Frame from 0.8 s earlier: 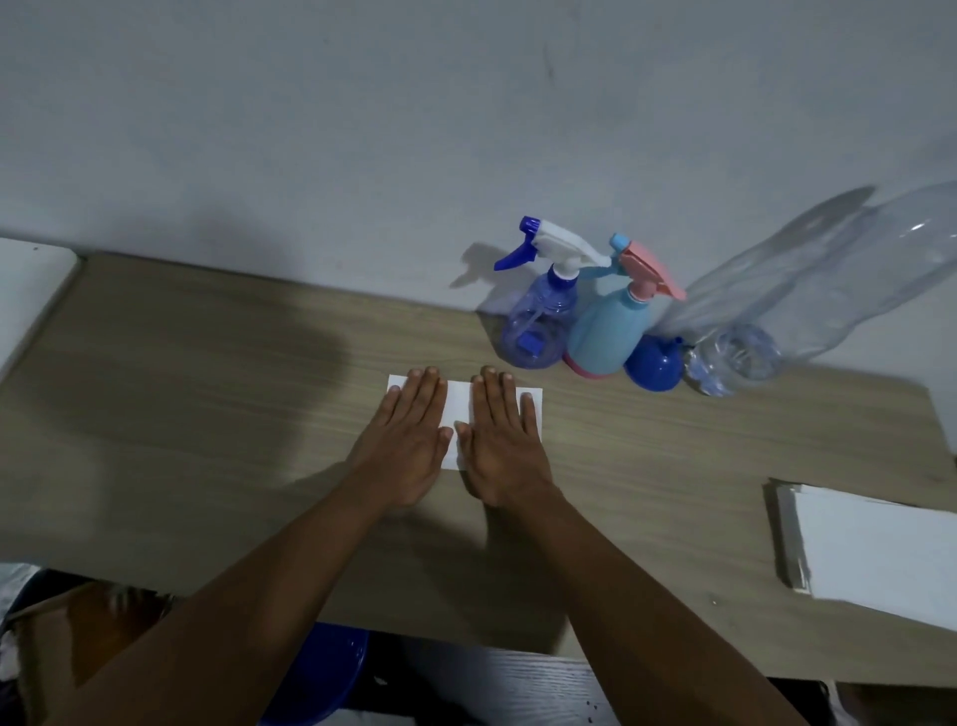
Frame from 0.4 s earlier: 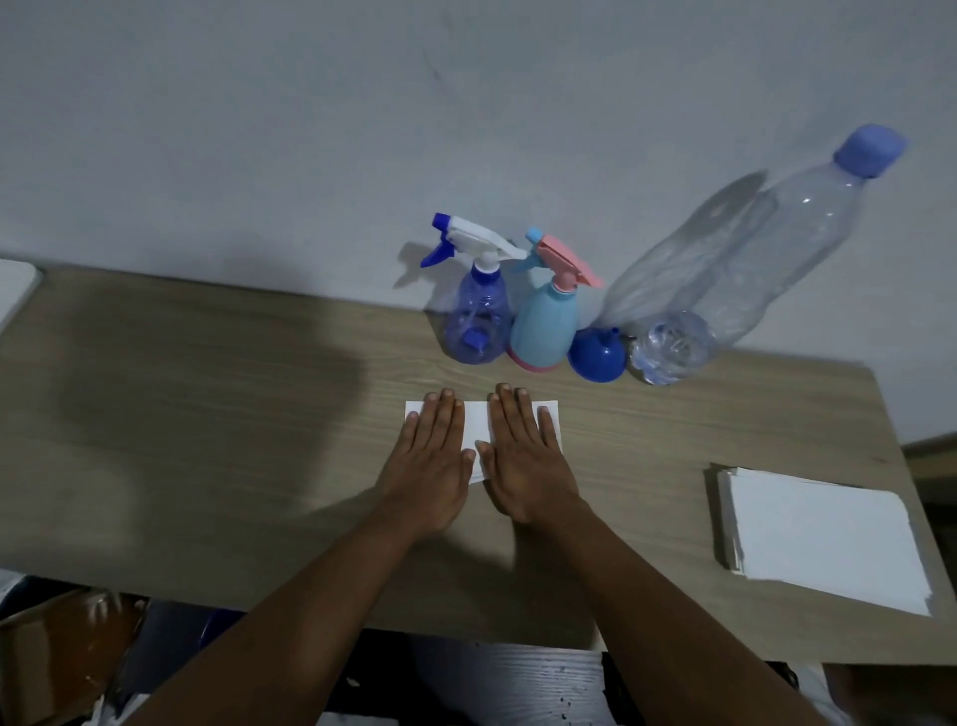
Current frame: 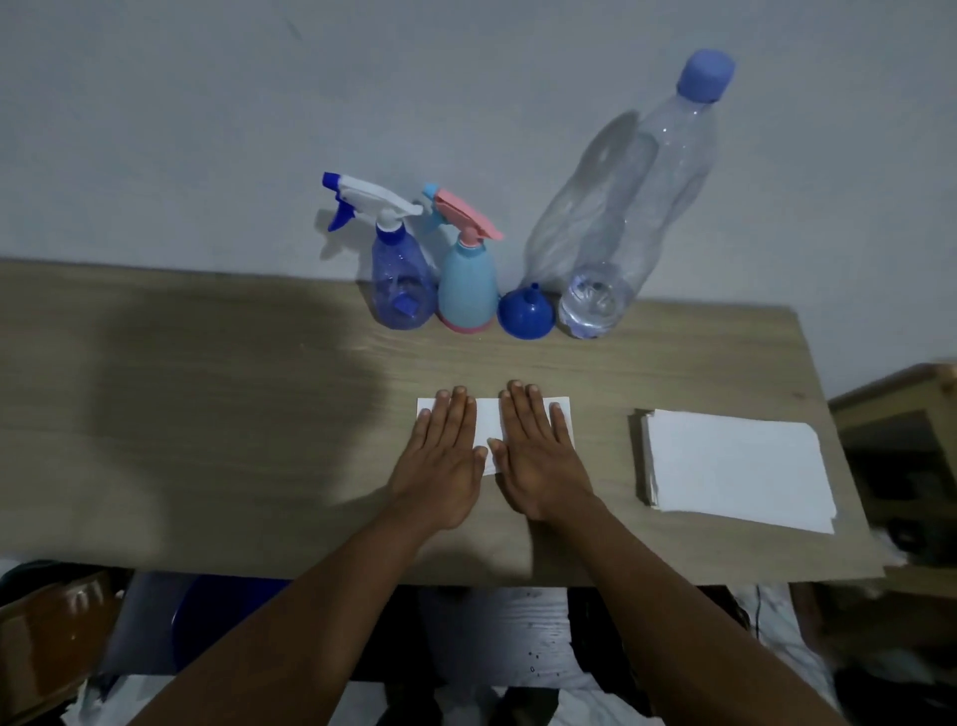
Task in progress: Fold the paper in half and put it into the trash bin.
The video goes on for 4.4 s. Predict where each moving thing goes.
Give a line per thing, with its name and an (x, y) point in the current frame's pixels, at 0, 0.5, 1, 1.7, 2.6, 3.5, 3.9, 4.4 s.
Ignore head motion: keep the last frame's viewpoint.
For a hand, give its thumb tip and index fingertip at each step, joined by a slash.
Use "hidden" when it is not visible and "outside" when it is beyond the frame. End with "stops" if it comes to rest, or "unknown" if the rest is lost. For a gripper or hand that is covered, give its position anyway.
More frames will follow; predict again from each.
white paper sheet: (492, 436) (564, 512) (537, 551) (350, 463) (330, 363) (369, 475) (594, 575) outside
left hand: (478, 445)/(464, 395) (551, 526)/(535, 467) (519, 562)/(505, 500) (328, 472)/(320, 417) (278, 371)/(287, 333) (299, 470)/(301, 457) (509, 572)/(522, 567) outside
right hand: (498, 439)/(509, 392) (571, 521)/(581, 465) (539, 556)/(557, 500) (354, 467)/(375, 417) (374, 364)/(378, 335) (438, 474)/(424, 473) (686, 577)/(696, 592) outside

